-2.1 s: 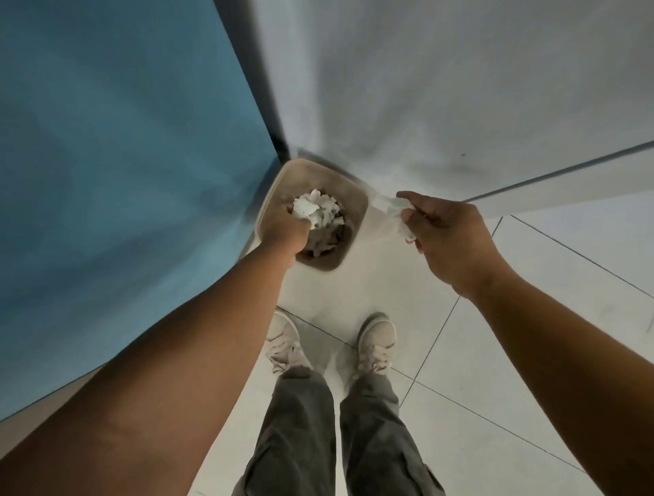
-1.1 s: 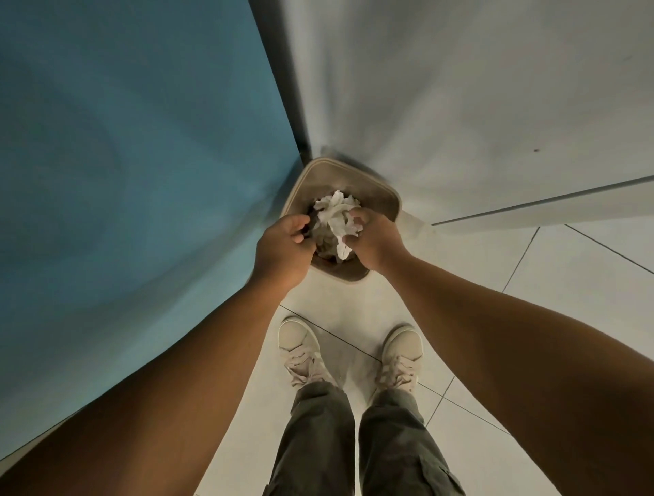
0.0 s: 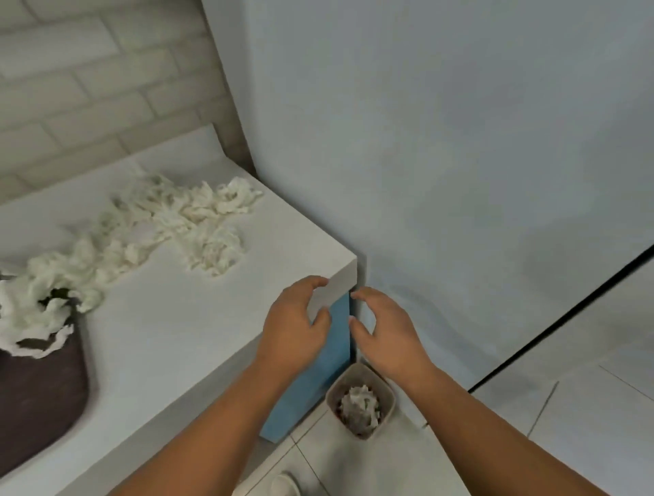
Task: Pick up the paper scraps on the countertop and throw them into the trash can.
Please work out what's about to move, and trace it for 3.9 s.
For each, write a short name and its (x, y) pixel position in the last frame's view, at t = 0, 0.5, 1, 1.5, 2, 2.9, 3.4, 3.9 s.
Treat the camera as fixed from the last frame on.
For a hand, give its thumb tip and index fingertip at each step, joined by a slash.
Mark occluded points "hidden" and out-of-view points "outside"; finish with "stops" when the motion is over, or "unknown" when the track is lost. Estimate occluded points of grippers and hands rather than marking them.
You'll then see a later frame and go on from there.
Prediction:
crumpled white paper wad: (218, 251) (218, 251) (218, 251) (219, 216) (246, 209) (352, 285) (403, 382) (388, 425)
torn white paper scrap: (194, 253) (194, 253) (194, 253) (194, 253) (206, 256) (297, 273) (357, 374) (357, 400)
left hand: (322, 309)/(325, 278) (184, 280)/(183, 255) (151, 261)/(155, 241) (178, 223)/(180, 211) (189, 262)/(205, 254) (288, 254)/(293, 246) (354, 376)/(358, 366) (355, 408)/(357, 399)
right hand: (350, 317)/(351, 293) (226, 267)/(232, 252) (234, 241)/(235, 232) (245, 213)/(229, 208) (246, 211)/(249, 213) (360, 261)/(357, 274) (400, 373)/(393, 389) (395, 417)/(383, 411)

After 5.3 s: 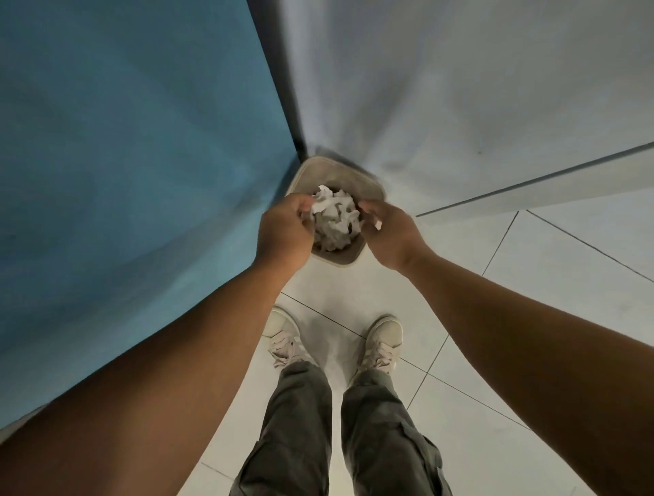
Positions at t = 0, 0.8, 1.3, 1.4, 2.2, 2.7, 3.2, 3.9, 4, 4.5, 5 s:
tiny crumpled paper scrap: hidden hidden hidden hidden hidden hidden hidden hidden hidden (426, 196) (384, 233)
ragged white paper scrap: hidden hidden hidden hidden hidden hidden hidden hidden hidden (334, 243) (324, 222)

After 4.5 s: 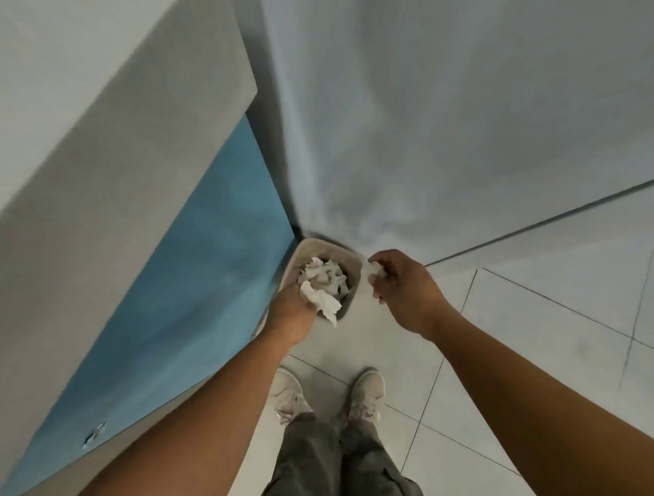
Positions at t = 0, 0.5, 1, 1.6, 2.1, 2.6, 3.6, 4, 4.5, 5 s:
tiny crumpled paper scrap: (376, 270) (360, 293) (335, 281) hidden hidden hidden hidden hidden hidden hidden
ragged white paper scrap: (322, 302) (316, 285) (312, 273) hidden hidden hidden hidden hidden hidden hidden
left hand: (313, 301)/(316, 294) (312, 295)/(308, 281) (302, 295)/(301, 285) (315, 285)/(314, 267) (345, 227)/(340, 139) unknown
right hand: (374, 274)/(368, 262) (359, 296)/(359, 291) (333, 287)/(335, 275) (350, 303)/(354, 281) (373, 243)/(369, 173) unknown

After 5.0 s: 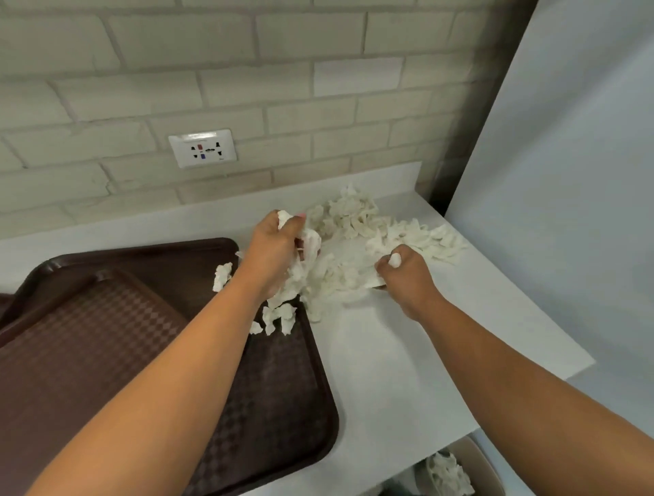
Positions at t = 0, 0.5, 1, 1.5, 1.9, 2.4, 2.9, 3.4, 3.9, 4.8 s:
long crumpled paper piece: (305, 248) (439, 345) outside outside (489, 485) (464, 474) (463, 467) hidden hidden hidden
narrow white paper scrap: (390, 266) (526, 333) outside outside outside outside (475, 484) hidden hidden hidden
left hand: (304, 218)/(298, 229) (486, 256)/(471, 278) (636, 423)/outside (536, 479)/(541, 478) (479, 475)/(480, 474) (459, 484)/(458, 472) (448, 472)/(454, 465) (498, 472)/(500, 461) (600, 451)/(595, 423) (274, 317)/(275, 299)
right hand: (380, 262)/(387, 265) (535, 288)/(531, 299) outside outside outside outside (473, 485)/(474, 474) outside/(528, 484) (635, 475)/(632, 440) (341, 341)/(338, 315)

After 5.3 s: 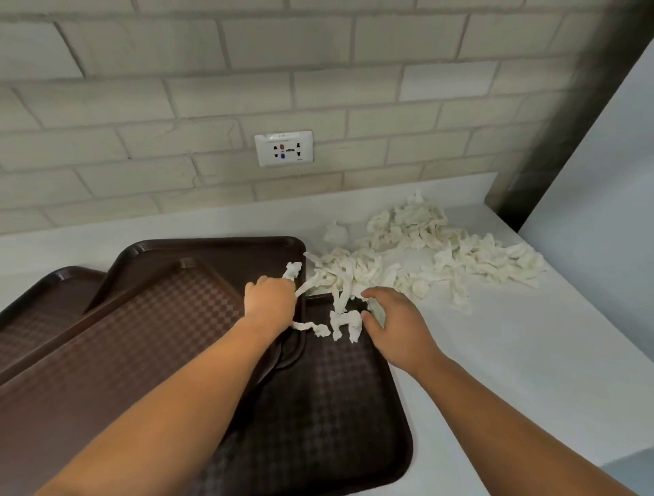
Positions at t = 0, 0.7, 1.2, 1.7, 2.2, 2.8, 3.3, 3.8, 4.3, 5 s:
twisted white paper strip: (305, 289) (265, 226) (225, 216) (252, 219) (532, 259) outside outside outside outside hidden
folded white paper strip: (343, 284) (308, 256) (309, 292) (316, 234) (604, 283) outside outside outside outside outside
left hand: (284, 298)/(288, 296) (254, 226)/(240, 221) (212, 209)/(198, 212) (249, 201)/(239, 205) (499, 251)/(503, 251) outside outside outside (499, 495)/(499, 487) outside
right hand: (364, 312)/(362, 292) (311, 262)/(306, 249) (294, 276)/(296, 252) (329, 230)/(324, 241) (598, 327)/(613, 302) outside outside outside outside outside

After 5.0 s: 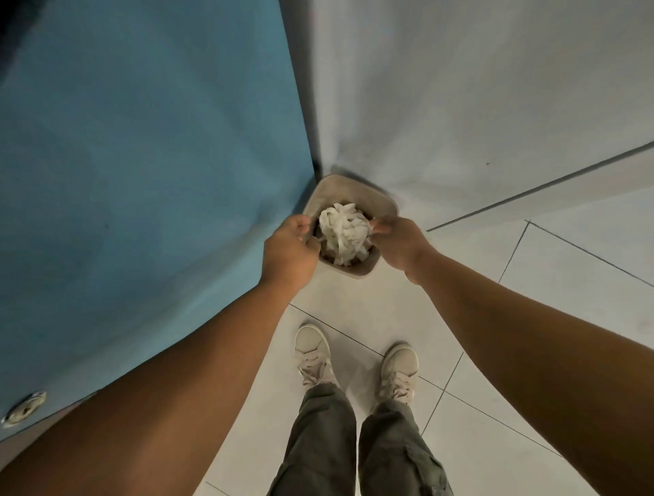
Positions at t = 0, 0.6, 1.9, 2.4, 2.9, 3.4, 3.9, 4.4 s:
arch-shaped white paper scrap: hidden hidden hidden hidden hidden hidden (394, 73) (350, 243)

